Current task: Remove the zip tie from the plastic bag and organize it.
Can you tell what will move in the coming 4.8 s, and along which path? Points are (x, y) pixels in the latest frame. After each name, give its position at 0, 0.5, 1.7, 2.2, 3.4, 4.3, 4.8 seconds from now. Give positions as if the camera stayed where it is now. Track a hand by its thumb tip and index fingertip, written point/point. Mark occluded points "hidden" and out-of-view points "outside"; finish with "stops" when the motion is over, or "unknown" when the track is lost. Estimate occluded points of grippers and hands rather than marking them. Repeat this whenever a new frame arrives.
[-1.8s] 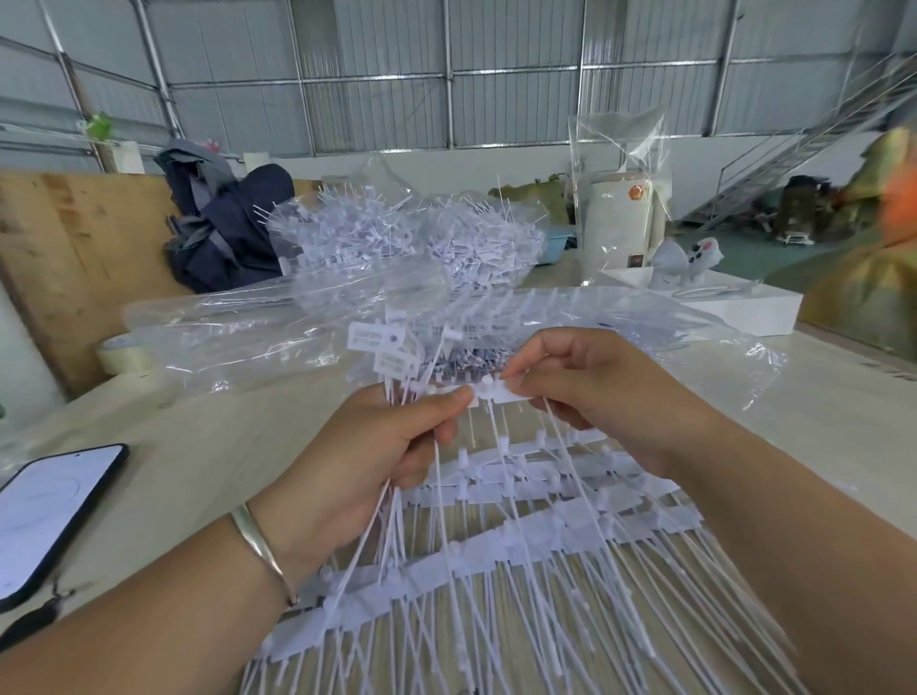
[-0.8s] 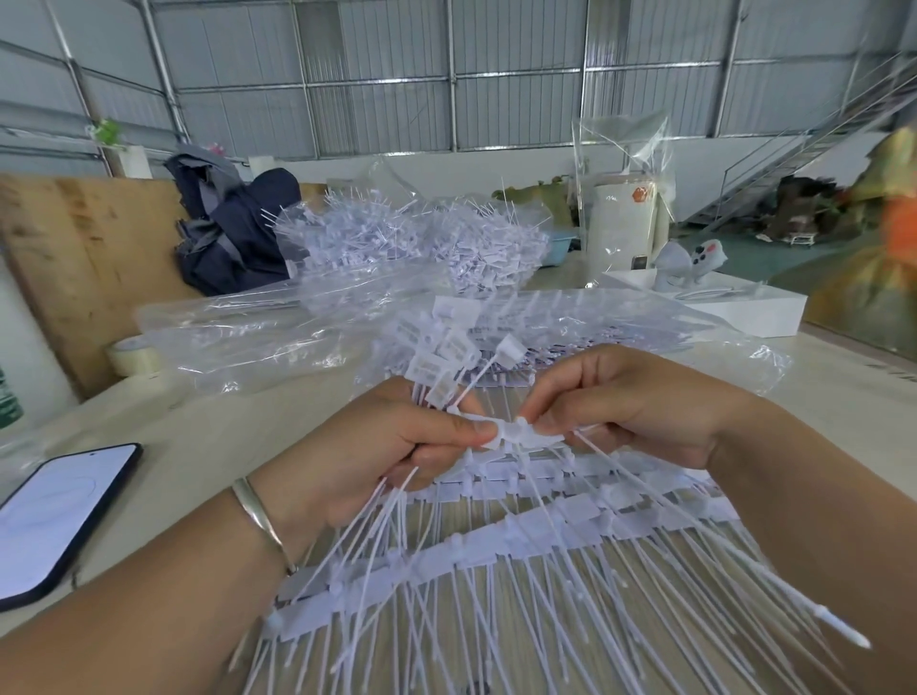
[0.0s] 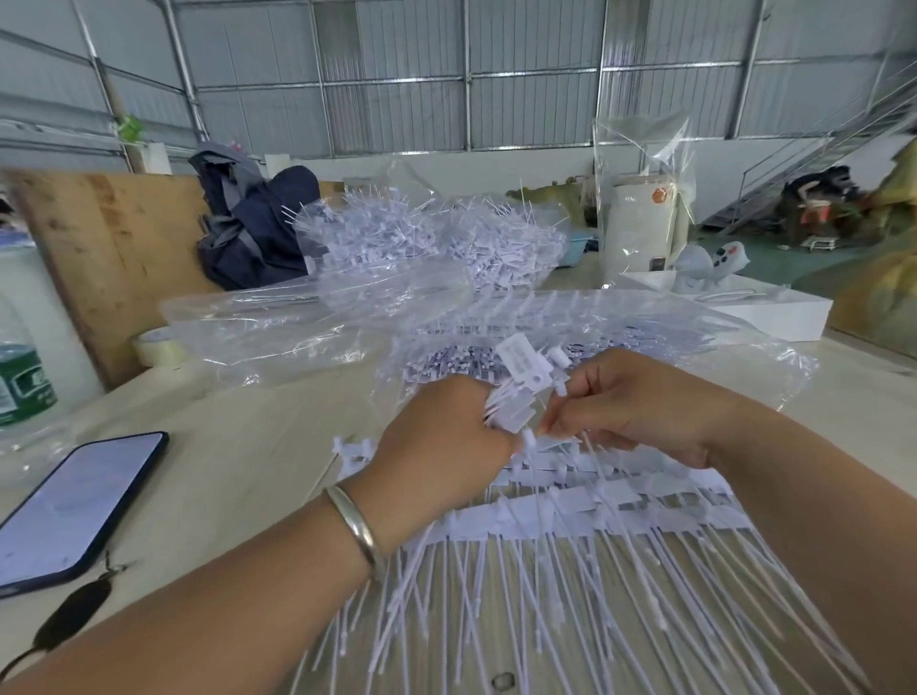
bunch of white zip ties: (487, 427) (419, 389) (419, 384) (454, 390) (413, 366) (362, 331) (420, 378)
short strip of white zip ties: (545, 438) (570, 379) (504, 381) (530, 389) (501, 371) (531, 345) (509, 347)
left hand: (520, 432)/(503, 453) (466, 390)/(446, 406) (496, 390)/(430, 404) (531, 392)/(576, 413) (491, 374)/(427, 404) (411, 339)/(383, 359) (482, 346)/(453, 387)
right hand: (545, 430)/(571, 435) (575, 358)/(571, 372) (539, 393)/(537, 407) (525, 403)/(485, 421) (530, 361)/(536, 397) (542, 339)/(559, 375) (516, 353)/(522, 383)

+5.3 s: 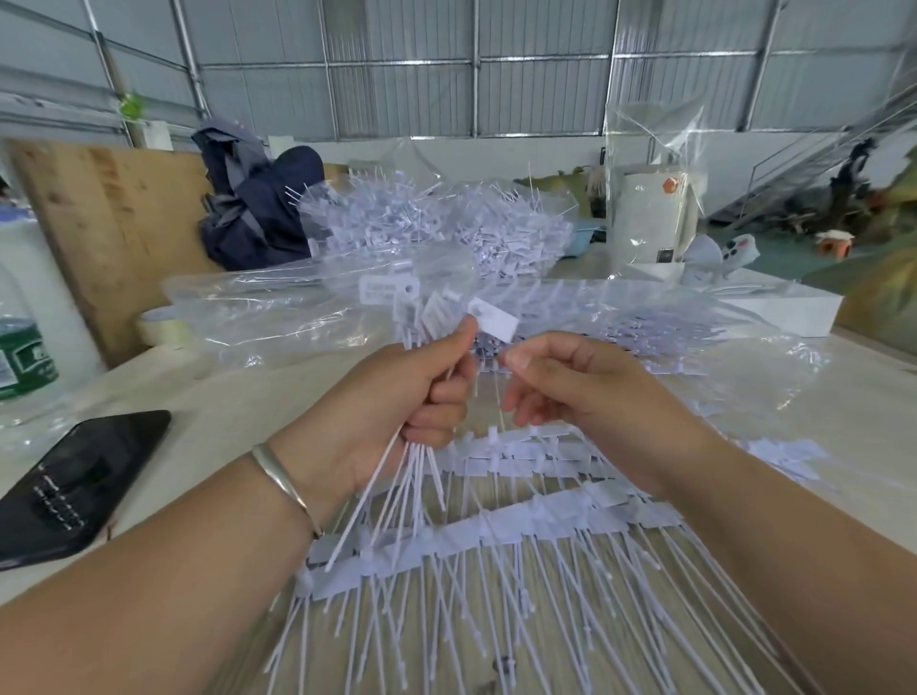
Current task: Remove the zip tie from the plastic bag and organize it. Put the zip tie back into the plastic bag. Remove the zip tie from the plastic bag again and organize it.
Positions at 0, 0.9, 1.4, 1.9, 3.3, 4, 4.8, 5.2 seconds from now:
bunch of white zip ties: (420, 365) (391, 355) (492, 329) (538, 264) hidden (282, 344) stops
long strip of white zip ties: (509, 523) (509, 523) (509, 523) (509, 523) (509, 523) (525, 499) (682, 512) (606, 307)
nearly empty clear plastic bag: (312, 305) (312, 305) (312, 305) (310, 294) (276, 312) (283, 323) stops
left hand: (485, 322)/(469, 374) (415, 303)/(446, 338) (387, 290)/(403, 327) (299, 325)/(311, 266) (314, 341)/(337, 331) (502, 476)/(509, 467) (448, 477)/(462, 469) (494, 435)/(515, 425)
right hand: (513, 364)/(501, 375) (438, 474)/(420, 461) (486, 364)/(490, 405) (532, 296)/(530, 342) (479, 297)/(450, 305) (518, 522)/(494, 504) (667, 574)/(628, 515) (584, 325)/(573, 306)

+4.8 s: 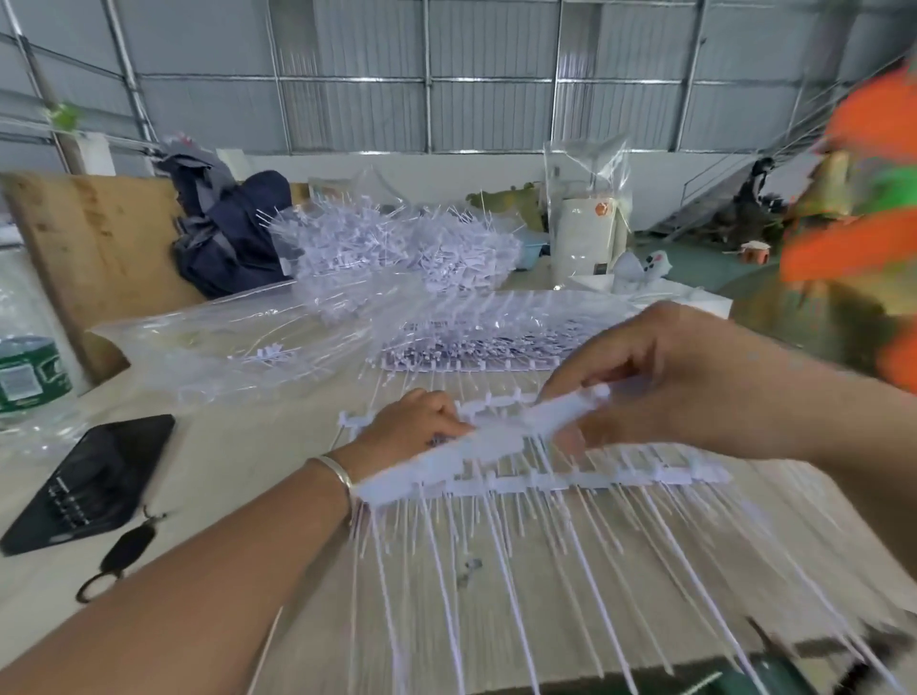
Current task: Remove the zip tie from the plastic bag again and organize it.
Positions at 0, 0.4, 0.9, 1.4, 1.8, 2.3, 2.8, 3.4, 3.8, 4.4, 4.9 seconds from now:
long strip of white zip ties: (559, 413) (533, 311) (517, 353) (536, 382) (547, 384) (533, 372) (539, 376) (551, 390) (553, 395) (552, 397) (553, 390)
left hand: (424, 455)/(436, 449) (461, 416)/(477, 408) (413, 365)/(427, 369) (437, 378)/(440, 381) (439, 379)/(441, 378) (467, 380)/(473, 372) (454, 351)/(468, 368) (446, 396)/(449, 395) (437, 401)/(444, 404) (448, 428)/(451, 428) (430, 384)/(418, 373)
right hand: (554, 448)/(537, 424) (519, 324)/(512, 312) (507, 344)/(497, 340) (488, 353)/(487, 343) (477, 368)/(496, 386) (461, 358)/(487, 392) (468, 350)/(514, 378) (463, 372)/(500, 399) (464, 382)/(476, 399) (474, 397)/(490, 412) (467, 361)/(499, 389)

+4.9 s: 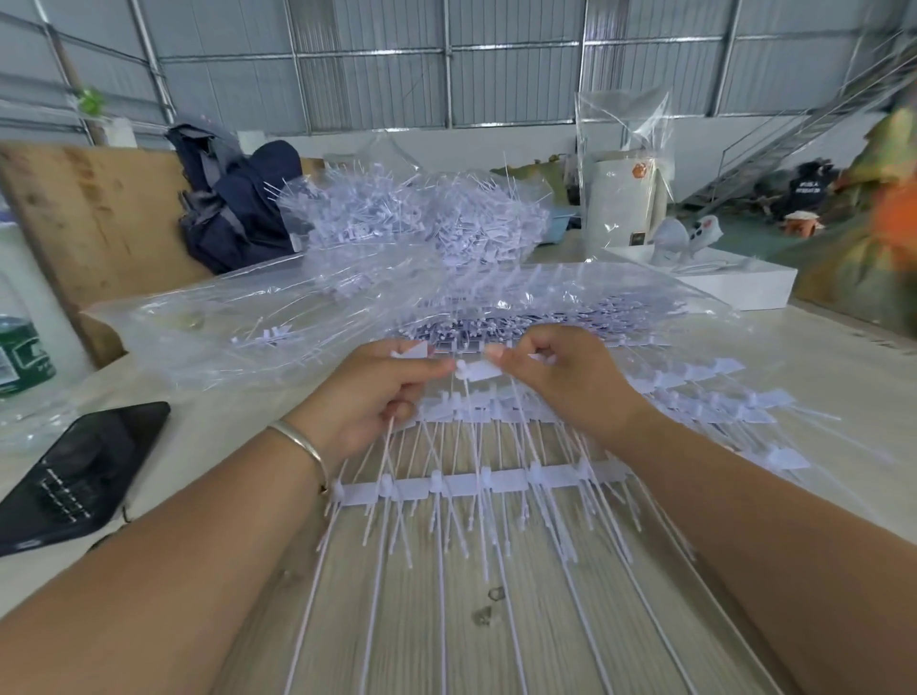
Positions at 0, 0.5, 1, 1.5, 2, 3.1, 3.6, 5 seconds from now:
long strip of white zip ties: (595, 377) (594, 378) (604, 375) (585, 362) (593, 375) (601, 386) (610, 377) (589, 354)
small bunch of white zip ties: (398, 394) (419, 395) (414, 397) (439, 395) (423, 392) (402, 402) (419, 389) (431, 385)
left hand: (445, 369)/(432, 356) (453, 341)/(474, 370) (472, 379)/(461, 383) (489, 366)/(492, 378) (473, 365)/(454, 367) (432, 386)/(420, 391) (438, 344)/(452, 362) (490, 344)/(464, 366)
right hand: (488, 342)/(527, 376) (480, 359)/(521, 379) (500, 337)/(524, 381) (494, 333)/(496, 371) (493, 334)/(525, 371) (496, 345)/(542, 386) (529, 336)/(535, 366) (515, 306)/(528, 365)

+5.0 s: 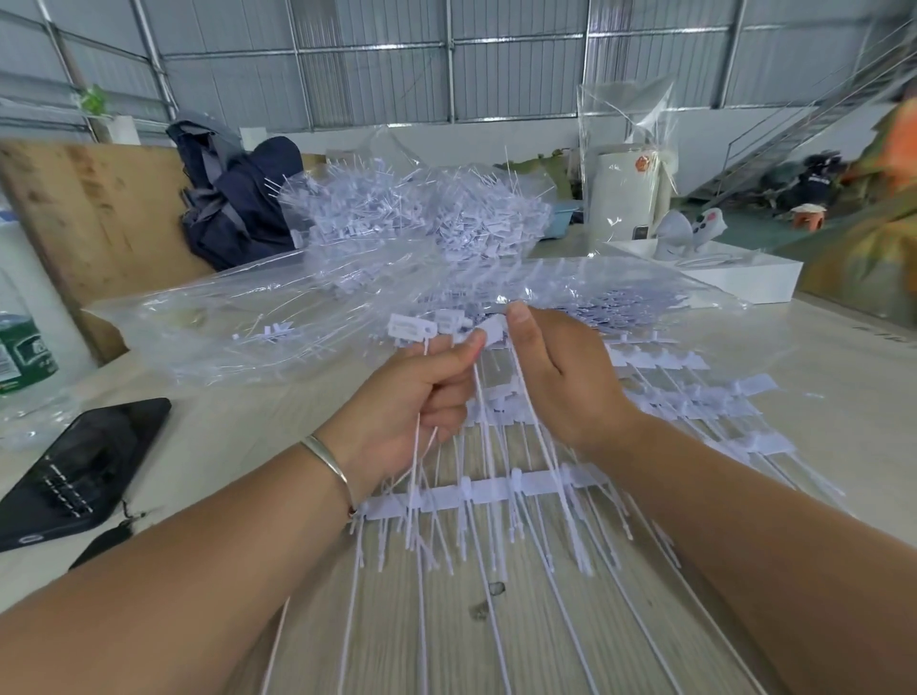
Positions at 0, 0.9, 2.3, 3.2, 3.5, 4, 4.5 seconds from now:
long strip of white zip ties: (587, 348) (588, 359) (596, 362) (593, 362) (590, 367) (578, 365) (580, 364)
left hand: (488, 339)/(461, 361) (478, 342)/(444, 368) (480, 349)/(448, 365) (497, 352)/(478, 375) (495, 359)/(473, 383) (459, 350)/(457, 359) (481, 340)/(469, 358)
right hand: (513, 300)/(526, 360) (496, 312)/(526, 367) (532, 337)/(543, 362) (525, 343)/(510, 343) (518, 343)/(502, 347) (483, 334)/(543, 366) (510, 315)/(531, 367)

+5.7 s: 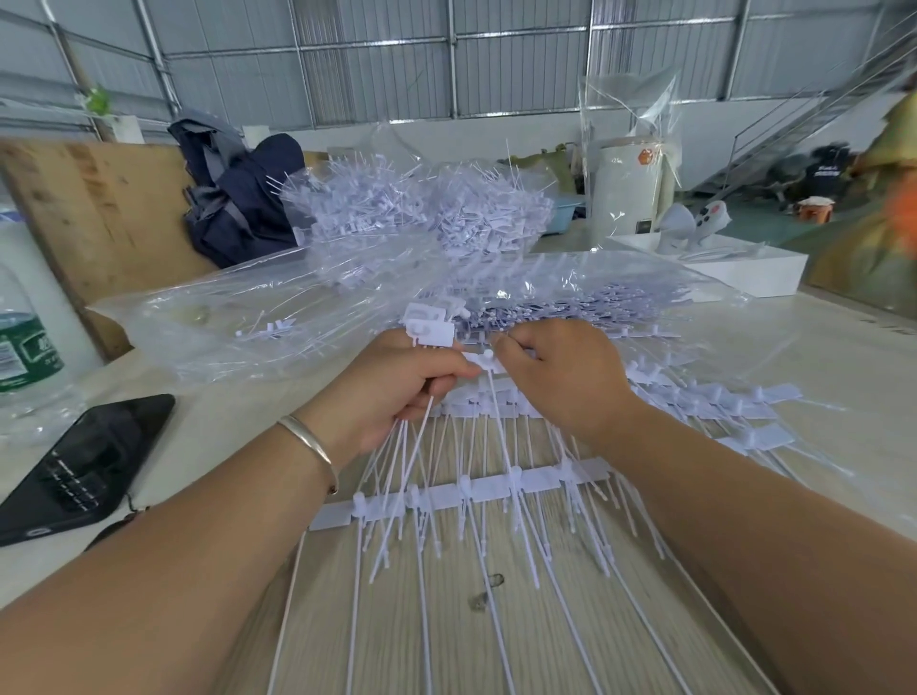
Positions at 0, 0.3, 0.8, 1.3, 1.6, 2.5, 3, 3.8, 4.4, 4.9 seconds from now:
long strip of white zip ties: (573, 367) (573, 374) (570, 376) (582, 354) (579, 357) (572, 340) (566, 346) (571, 353) (574, 355) (591, 379)
small bunch of white zip ties: (423, 375) (435, 374) (430, 370) (401, 365) (433, 375) (425, 373) (414, 362) (445, 367) (423, 366) (399, 355)
left hand: (474, 371)/(469, 363) (482, 392)/(467, 390) (454, 388)/(448, 388) (439, 367)/(427, 356) (459, 350)/(454, 358) (493, 346)/(446, 359) (482, 329)/(453, 357) (507, 338)/(490, 362) (484, 348)/(472, 362) (453, 351)/(414, 345)
right hand: (498, 328)/(537, 372) (504, 350)/(546, 377) (498, 355)/(548, 379) (528, 303)/(560, 343) (527, 326)/(537, 357) (510, 328)/(510, 345) (510, 305)/(549, 343) (504, 294)/(530, 379) (519, 299)/(557, 351) (524, 342)/(574, 362)

